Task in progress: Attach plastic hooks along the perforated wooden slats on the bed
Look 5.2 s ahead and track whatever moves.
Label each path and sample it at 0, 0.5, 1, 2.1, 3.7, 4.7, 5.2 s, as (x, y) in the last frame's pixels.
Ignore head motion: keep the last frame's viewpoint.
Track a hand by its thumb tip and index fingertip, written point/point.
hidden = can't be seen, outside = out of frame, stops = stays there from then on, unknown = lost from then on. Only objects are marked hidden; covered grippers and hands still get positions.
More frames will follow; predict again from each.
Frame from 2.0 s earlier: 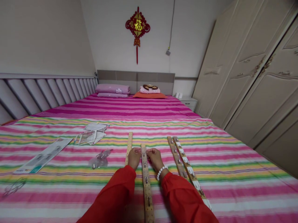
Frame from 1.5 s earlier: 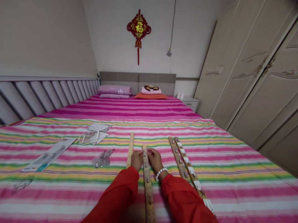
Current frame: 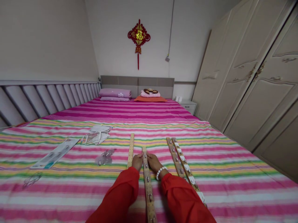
left hand: (146, 157)/(146, 153) (133, 157)/(136, 153) (138, 156)/(140, 153) (145, 157)/(146, 153) (146, 159)/(145, 150) (114, 152)/(112, 147) (103, 143)/(103, 140)
right hand: (144, 154)/(141, 158) (146, 157)/(143, 154) (148, 156)/(146, 154) (148, 155)/(151, 160) (150, 158)/(146, 151) unknown

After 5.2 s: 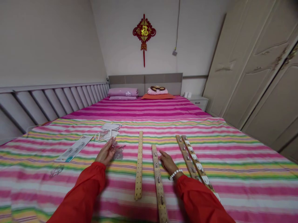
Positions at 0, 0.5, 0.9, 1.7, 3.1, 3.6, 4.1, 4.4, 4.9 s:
clear plastic adhesive hook: (113, 144) (128, 147) (145, 152) (158, 141) hidden (154, 148) stops
left hand: (113, 141)/(114, 137) (127, 143)/(128, 143) (145, 143)/(145, 148) (152, 141)/(151, 139) unknown
right hand: (160, 157)/(159, 151) (153, 151)/(153, 149) (146, 150)/(148, 152) (159, 142)/(160, 144) unknown

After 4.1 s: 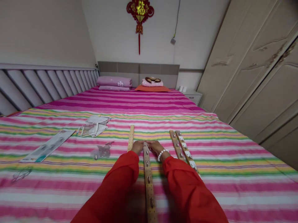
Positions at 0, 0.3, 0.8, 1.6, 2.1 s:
right hand: (147, 146)/(145, 142) (147, 147)/(145, 141) (146, 149)/(144, 141) (146, 154)/(146, 143) (141, 153)/(142, 144)

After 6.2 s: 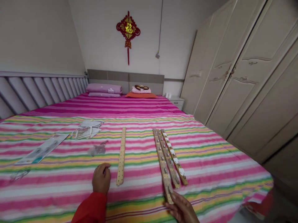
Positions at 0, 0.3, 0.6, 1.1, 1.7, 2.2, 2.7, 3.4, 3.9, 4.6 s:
pale perforated wooden slat: (122, 153) (122, 153) (122, 153) (123, 152) (133, 161) stops
clear plastic adhesive hook: hidden hidden hidden hidden hidden (92, 149) (95, 155) (115, 164) (126, 169) (131, 179)
clear plastic adhesive hook: hidden hidden hidden hidden hidden hidden (94, 156) (113, 164) (104, 166) (111, 162)
left hand: (106, 169)/(109, 167) (106, 169)/(110, 167) (106, 170)/(109, 167) (106, 170)/(110, 168) (99, 158)/(102, 155) (98, 151)/(99, 150) (94, 156)/(92, 155) (114, 162)/(111, 163) (110, 163)/(108, 160) (129, 181)/(129, 174)

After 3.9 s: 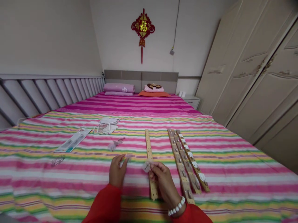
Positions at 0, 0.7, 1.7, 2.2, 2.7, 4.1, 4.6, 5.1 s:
clear plastic adhesive hook: (147, 167) (152, 178) (155, 186) (154, 188) stops
clear plastic adhesive hook: (124, 161) (130, 158) (130, 158) (130, 158) (130, 158) (127, 159) (146, 169) (153, 168)
left hand: (129, 159)/(127, 156) (150, 179)/(149, 172) (153, 178)/(151, 178) (153, 179)/(149, 179) (154, 179)/(147, 177) (129, 159)/(126, 162) (146, 168)/(143, 171) (150, 165)/(148, 164)
right hand: (151, 164)/(150, 166) (158, 179)/(154, 174) (157, 185)/(158, 187) (157, 184)/(158, 189) (155, 190)/(155, 191) (161, 187)/(162, 184) (153, 176)/(155, 175) (156, 163)/(155, 165)

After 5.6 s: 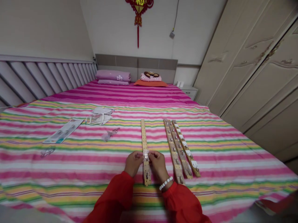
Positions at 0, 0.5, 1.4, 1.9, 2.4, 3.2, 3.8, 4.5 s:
clear plastic adhesive hook: (106, 137) (106, 137) (106, 137) (106, 137) (106, 137) (113, 143) (141, 151) (145, 145)
left hand: (145, 156)/(143, 156) (145, 158)/(143, 157) (146, 161)/(143, 157) (146, 161)/(143, 155) (119, 143)/(117, 141) (114, 147)/(112, 147) (143, 154)/(141, 156) (145, 144)/(142, 144)

